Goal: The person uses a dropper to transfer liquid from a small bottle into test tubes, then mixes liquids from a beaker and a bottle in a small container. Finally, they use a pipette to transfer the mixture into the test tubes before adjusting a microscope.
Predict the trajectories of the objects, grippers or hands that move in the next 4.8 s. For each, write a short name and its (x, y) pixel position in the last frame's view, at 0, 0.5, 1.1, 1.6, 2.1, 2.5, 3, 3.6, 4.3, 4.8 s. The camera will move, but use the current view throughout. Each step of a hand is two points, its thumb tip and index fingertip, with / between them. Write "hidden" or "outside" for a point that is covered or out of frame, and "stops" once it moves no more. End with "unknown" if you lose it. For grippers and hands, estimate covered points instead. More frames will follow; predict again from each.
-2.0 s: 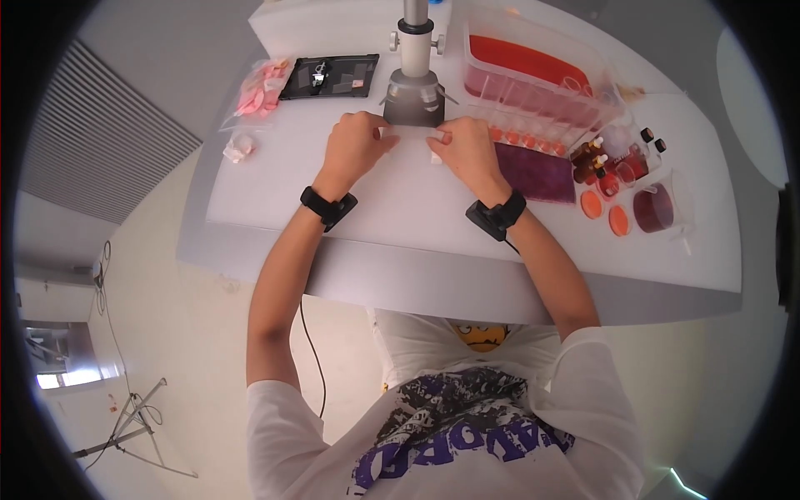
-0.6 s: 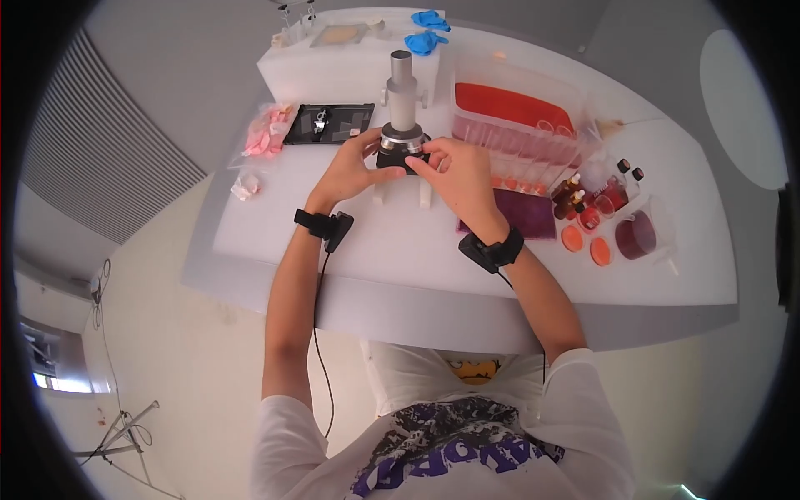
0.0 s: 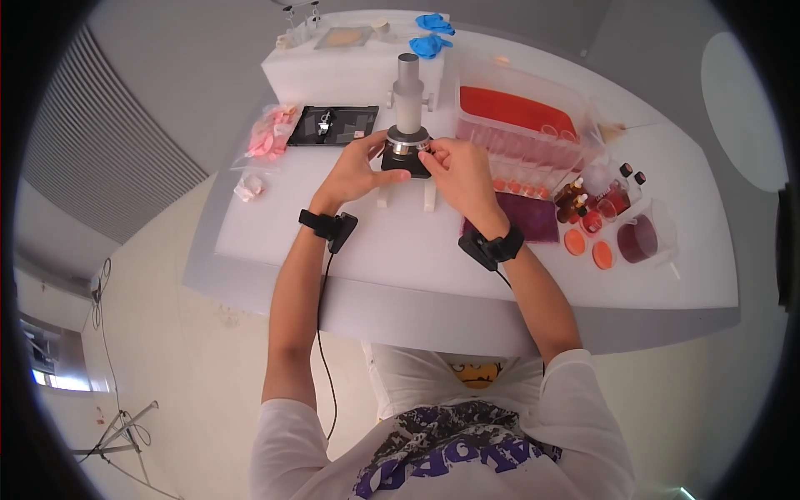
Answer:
right hand: (421, 158)/(427, 150) (429, 158)/(422, 142) (455, 141)/(445, 132) (426, 102)/(430, 96) (428, 114)/(433, 96) stops

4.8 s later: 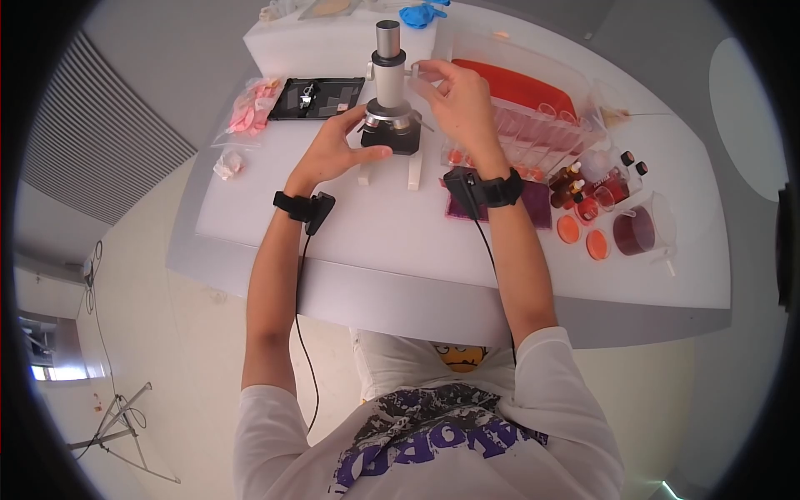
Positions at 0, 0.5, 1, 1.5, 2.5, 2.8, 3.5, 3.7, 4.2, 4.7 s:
right hand: (412, 83)/(421, 70) (412, 71)/(416, 76) (415, 64)/(418, 89) (414, 61)/(415, 87) (411, 79)/(417, 64) (412, 82)/(417, 65) (412, 67)/(417, 72) (412, 66)/(417, 77) (418, 64)/(417, 78) (428, 170)/(433, 161)

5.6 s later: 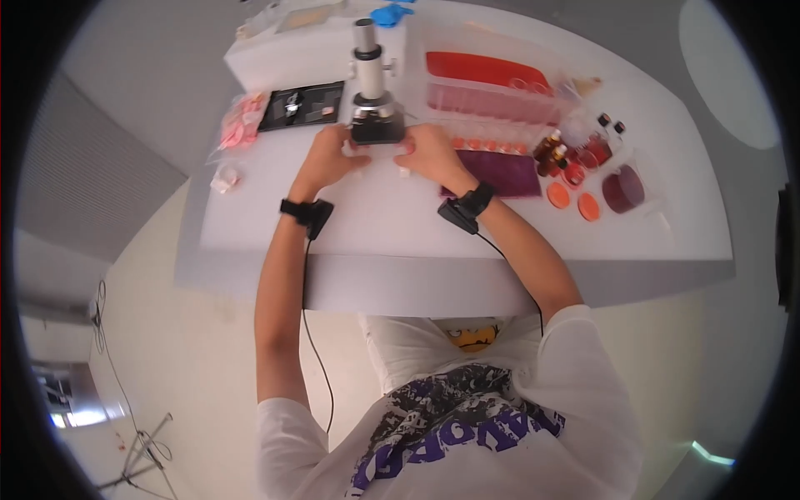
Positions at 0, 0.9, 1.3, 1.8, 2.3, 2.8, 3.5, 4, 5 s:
glass test tube with red liquid: hidden (518, 113) (518, 113) (518, 113) (518, 113) (518, 113) (518, 113) (518, 113) (578, 149)
clear plastic pipette: hidden hidden hidden hidden hidden hidden (601, 161) (614, 162) (618, 165)
clear glass slide: (379, 150) (568, 188) (569, 190) (568, 190) (574, 190) (598, 205) hidden hidden hidden
left hand: (368, 161)/(359, 147) (551, 197)/(554, 185) (553, 197)/(554, 185) (553, 199)/(553, 186) (552, 195)/(551, 181) (579, 211)/(579, 197) (571, 170)/(572, 155) (502, 112)/(496, 79) (563, 119)/(557, 108)
right hand: (399, 157)/(406, 148) (577, 203)/(577, 188) (577, 198)/(578, 184) (578, 200)/(580, 185) (590, 199)/(592, 185) (612, 215)/(614, 201) (604, 161)/(605, 156) (623, 158)/(626, 157) (627, 163)/(629, 160)

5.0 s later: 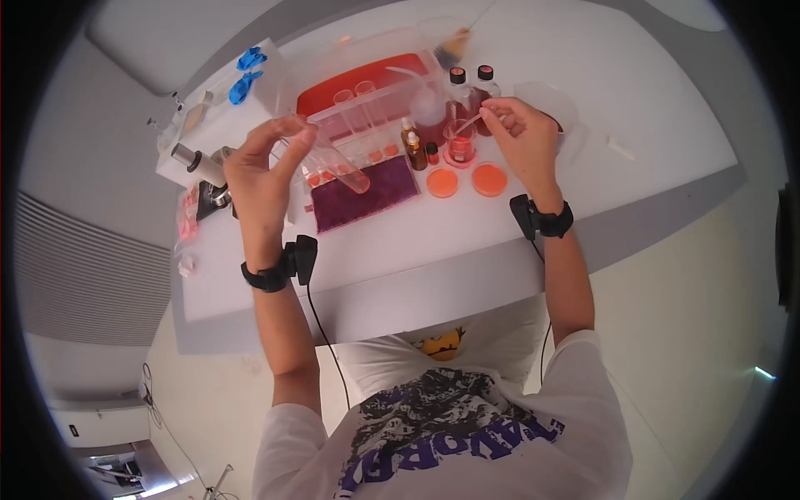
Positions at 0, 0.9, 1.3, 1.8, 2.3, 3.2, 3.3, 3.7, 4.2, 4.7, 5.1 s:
glass test tube with red liquid: (329, 159) (365, 155) (373, 163) (388, 162) (339, 149) (325, 139) (326, 138) stops
clear plastic pipette: (472, 121) (454, 120) (399, 168) (411, 162) (486, 115) (527, 149) (523, 150) (515, 148) (513, 149) (488, 119) (542, 123)
left hand: (307, 137)/(302, 129) (380, 166)/(369, 143) (387, 174)/(388, 145) (404, 174)/(391, 150) (336, 134)/(320, 132) (338, 118)/(314, 103) (339, 120)/(315, 104) (340, 116)/(300, 98) (332, 102)/(287, 88) (319, 100)/(280, 87) (374, 124)/(366, 112)
right hand: (484, 112)/(488, 107) (492, 113)/(490, 97) (406, 176)/(405, 161) (420, 171)/(420, 156) (543, 102)/(526, 97) (540, 139)/(541, 135) (533, 141)/(536, 135) (518, 141)/(523, 136) (517, 139)/(521, 136) (501, 111)/(503, 103) (525, 152)/(530, 140)

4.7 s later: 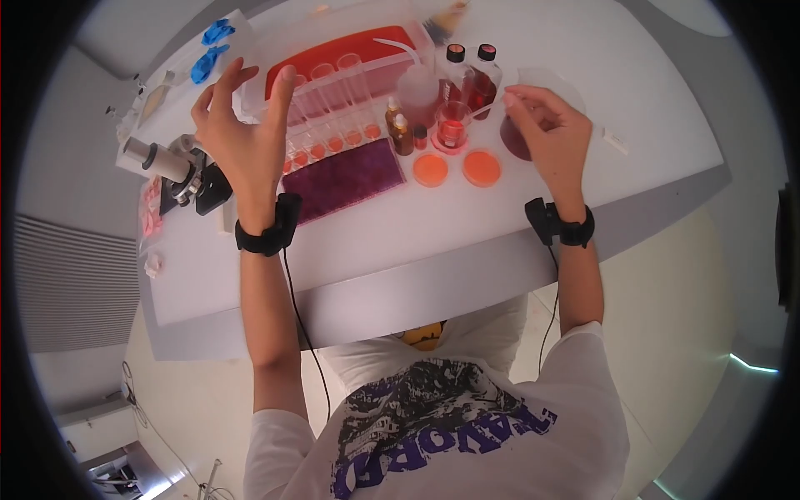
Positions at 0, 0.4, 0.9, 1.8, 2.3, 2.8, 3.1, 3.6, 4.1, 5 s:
clear plastic pipette: (492, 105) (541, 111) stops
clear glass slide: hidden hidden (484, 168) (434, 182) (236, 232) (234, 205) (231, 202) (230, 201) (233, 199) hidden
left hand: (294, 76)/(247, 62) (364, 108)/(355, 93) (458, 182)/(454, 169) (399, 201)/(401, 189) (224, 252)/(219, 239) (223, 224)/(219, 212) (219, 219)/(211, 217) (218, 214)/(209, 216) (211, 220)/(181, 183) (210, 209)/(195, 170)
right hand: (511, 99)/(513, 90) (529, 145)/(535, 132) (508, 174)/(506, 154) (470, 197)/(468, 181) (256, 227)/(253, 215) (254, 202)/(251, 189) (251, 193)/(251, 184) (244, 193)/(253, 185) (243, 195)/(248, 185) (194, 192)/(204, 182)

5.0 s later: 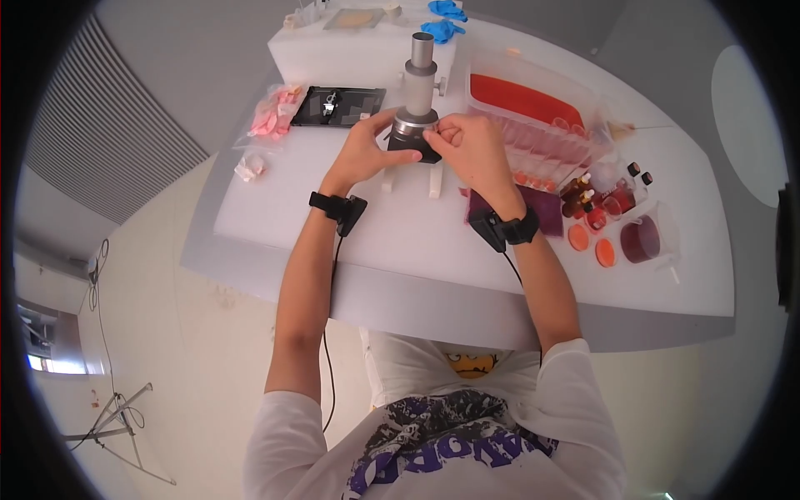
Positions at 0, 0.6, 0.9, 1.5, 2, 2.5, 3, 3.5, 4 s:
right hand: (427, 135)/(437, 133) (438, 134)/(433, 129) (452, 125)/(447, 124) (442, 84)/(443, 84) (438, 92)/(442, 81) (440, 80)/(444, 93) (437, 83)/(436, 83) (441, 81)/(439, 87) (438, 87)/(440, 82)

